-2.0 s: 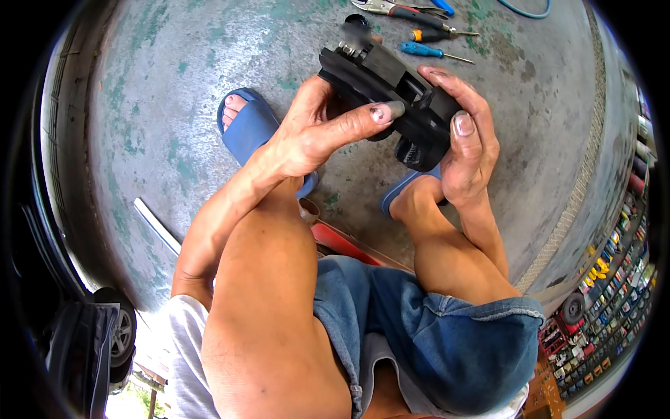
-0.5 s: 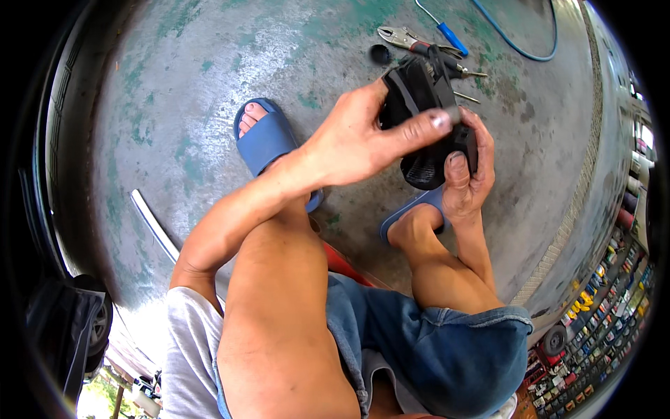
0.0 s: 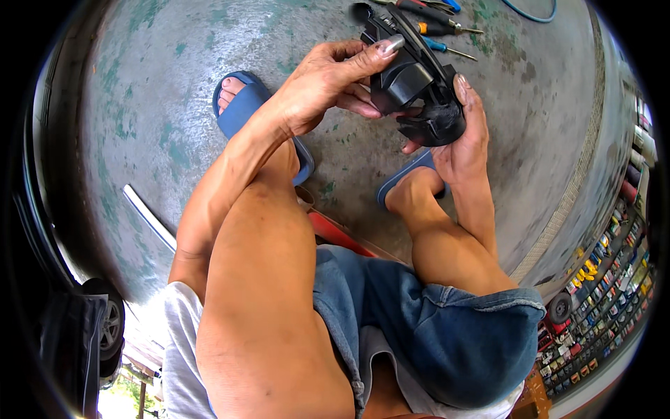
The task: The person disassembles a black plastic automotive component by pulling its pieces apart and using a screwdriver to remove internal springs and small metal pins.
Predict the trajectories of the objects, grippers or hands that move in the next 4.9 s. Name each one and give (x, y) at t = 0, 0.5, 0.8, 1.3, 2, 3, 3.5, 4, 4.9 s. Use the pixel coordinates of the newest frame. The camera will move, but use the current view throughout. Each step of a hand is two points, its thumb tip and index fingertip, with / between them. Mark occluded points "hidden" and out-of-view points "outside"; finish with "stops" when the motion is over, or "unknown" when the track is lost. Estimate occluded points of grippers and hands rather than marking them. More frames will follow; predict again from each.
black plastic clamp housing with bolt: (398, 75) (385, 83) (384, 86) (387, 88) (399, 96) (363, 57) (387, 7) (528, 20) (465, 0)
black plastic two-pronged sliding jaw: (437, 113) (421, 118) (415, 120) (425, 122) (438, 130) (413, 97) (451, 73) (560, 116) (513, 90)
left hand: (386, 45)/(389, 66) (386, 52)/(375, 69) (382, 58)/(371, 74) (389, 66)/(369, 61) (383, 87)/(369, 48) outside/(384, 12) outside unknown
right hand: (466, 83)/(419, 74) (441, 79)/(399, 85) (440, 83)/(403, 86) (454, 85)/(412, 88) (470, 95)/(430, 78) (438, 60)/(431, 53) (505, 47)/(476, 17) (563, 122)/(590, 91) (474, 93)/(533, 55)

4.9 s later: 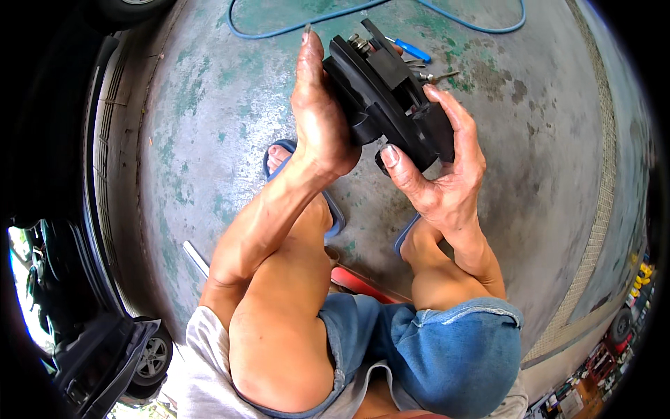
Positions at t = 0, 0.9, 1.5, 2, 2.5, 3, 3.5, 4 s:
black plastic clamp housing with bolt: (361, 82) (373, 68) (364, 70) (348, 68) (344, 67) (343, 64) (338, 63) (330, 66)
black plastic two-pronged sliding jaw: (419, 134) (460, 141) (466, 142) (462, 142) (464, 153) (460, 158) (456, 159) (448, 154)
left hand: (290, 34)/(391, 49) (307, 21)/(385, 42) (288, 23)/(378, 37) (262, 26)/(357, 25) (249, 32)/(343, 20) (254, 29)/(341, 21) (249, 31)/(329, 20) (245, 31)/(325, 20)
right hand: (386, 152)/(430, 93) (452, 153)/(466, 104) (462, 156)/(470, 109) (457, 166)/(473, 110) (444, 181)/(475, 118) (441, 187)/(472, 123) (434, 188)/(465, 124) (435, 187)/(453, 118)

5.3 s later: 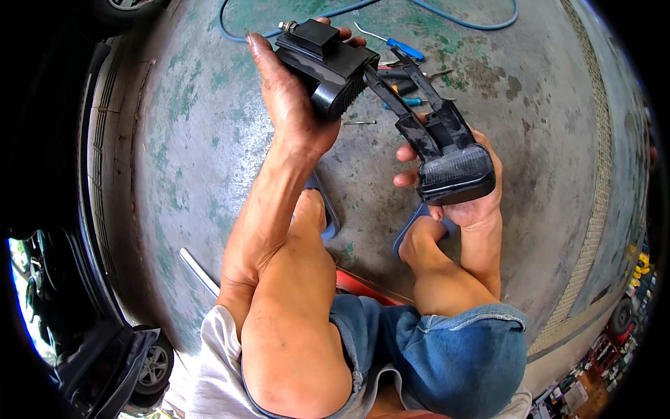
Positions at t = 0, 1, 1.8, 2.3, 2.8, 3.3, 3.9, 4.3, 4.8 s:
black plastic clamp housing with bolt: (325, 67) (334, 69) (345, 78) (347, 82) (352, 89) (349, 90) (345, 87) (350, 89) (341, 80)
black plastic two-pronged sliding jaw: (445, 152) (439, 144) (442, 130) (430, 131) (429, 131) (431, 131) (426, 131) (430, 133) (443, 130)
small black clip: hidden hidden hidden (485, 126) (488, 139) (494, 140) (488, 139) (493, 139) (496, 127)
left hand: (244, 45)/(327, 23) (256, 33)/(336, 37) (284, 29)/(343, 49) (298, 21)/(345, 46) (308, 32)/(355, 58) (303, 38)/(349, 60) (299, 33)/(358, 49) (319, 41)/(356, 61) (293, 37)/(337, 51)
right hand: (476, 122)/(415, 112) (480, 145)/(437, 102) (434, 148)/(443, 112) (430, 145)/(420, 133) (420, 149)/(418, 145) (425, 148)/(422, 146) (419, 151)/(417, 148) (424, 150)/(421, 148) (449, 152)/(442, 134)

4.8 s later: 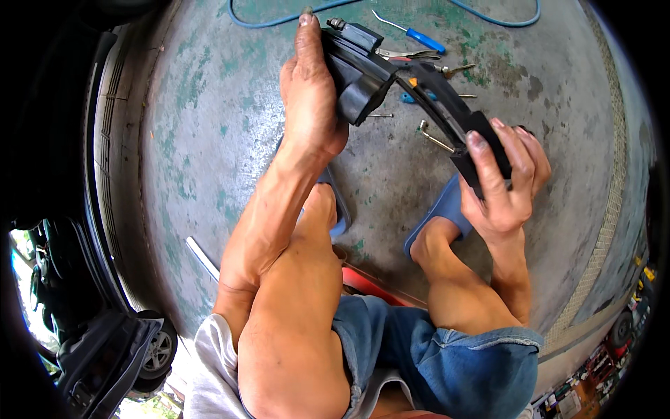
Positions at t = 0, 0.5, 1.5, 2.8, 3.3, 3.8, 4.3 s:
black plastic clamp housing with bolt: (358, 69) (381, 79) (365, 80) (380, 82) (408, 107) (440, 123) (440, 114)
black plastic two-pronged sliding jaw: (468, 131) (453, 155) (439, 134) (447, 176) (455, 173) (459, 184) (457, 173)
small black clip: (522, 131) (483, 157) (404, 207) stops
left hand: (305, 21)/(354, 38) (330, 23)/(373, 49) (306, 34)/(360, 45) (314, 23)/(391, 36) (361, 41)/(419, 65) (382, 47)/(449, 86) (376, 51)/(455, 77)
right hand: (472, 155)/(468, 136) (470, 170)/(454, 119) (435, 147)/(445, 107) (437, 185)/(459, 129) (452, 175)/(454, 129) (461, 180)/(469, 129) (448, 160)/(467, 116)

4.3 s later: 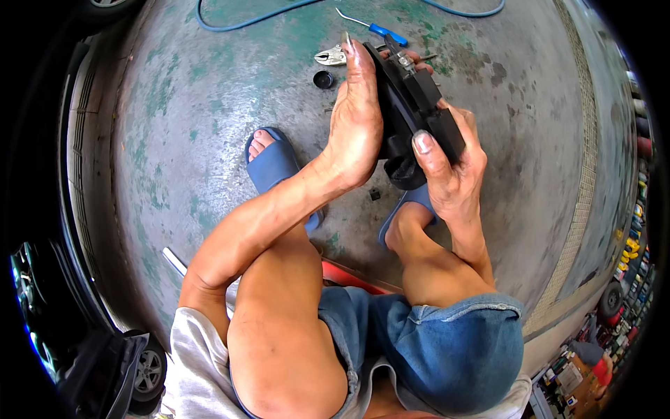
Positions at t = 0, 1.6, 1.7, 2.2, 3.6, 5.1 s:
black plastic clamp housing with bolt: (403, 96) (376, 89) (373, 87) (385, 97) (401, 120) (406, 148)
black plastic two-pronged sliding jaw: (424, 152) (402, 125) (400, 123) (404, 134) (397, 169) (389, 193)
left hand: (340, 41)/(416, 63) (357, 50)/(400, 66) (355, 49)/(397, 65) (357, 52)/(402, 73) (383, 55)/(423, 88) (414, 87)/(435, 130)
right hand: (414, 139)/(430, 98) (451, 90)/(409, 74) (447, 90)/(407, 76) (441, 106)/(411, 86) (424, 147)/(440, 102) (423, 162)/(446, 109)

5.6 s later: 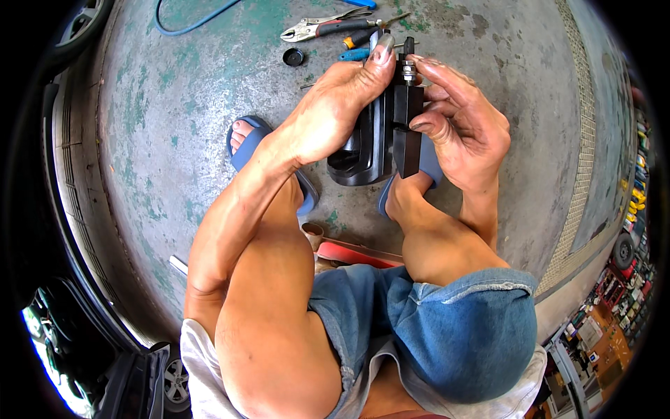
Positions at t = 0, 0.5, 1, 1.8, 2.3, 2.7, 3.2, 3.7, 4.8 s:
black plastic clamp housing with bolt: (384, 111) (384, 105) (381, 85) (282, 57) (291, 48) (282, 50) (309, 51) (312, 53) (328, 69)
black plastic two-pronged sliding jaw: (374, 164) (375, 159) (376, 156) (328, 62) (343, 70) (333, 68) (350, 83) (350, 84) (361, 101)
small black clip: hidden hidden hidden hidden hidden (390, 91) (370, 43) (380, 48) (397, 86)
left hand: (386, 52)/(415, 91) (382, 50)/(411, 89) (416, 86)/(417, 89) (255, 21)/(290, 16) (265, 17)/(309, 16) (257, 19)/(301, 15) (284, 16)/(327, 20) (287, 16)/(325, 22) (311, 24)/(352, 30)
right hand: (407, 121)/(423, 66) (408, 114)/(430, 62) (408, 113)/(431, 60) (369, 167)/(357, 150) (372, 159)/(363, 149) (392, 93)/(392, 86) (381, 60)/(374, 43) (369, 66)/(386, 30) (375, 106)/(398, 33)

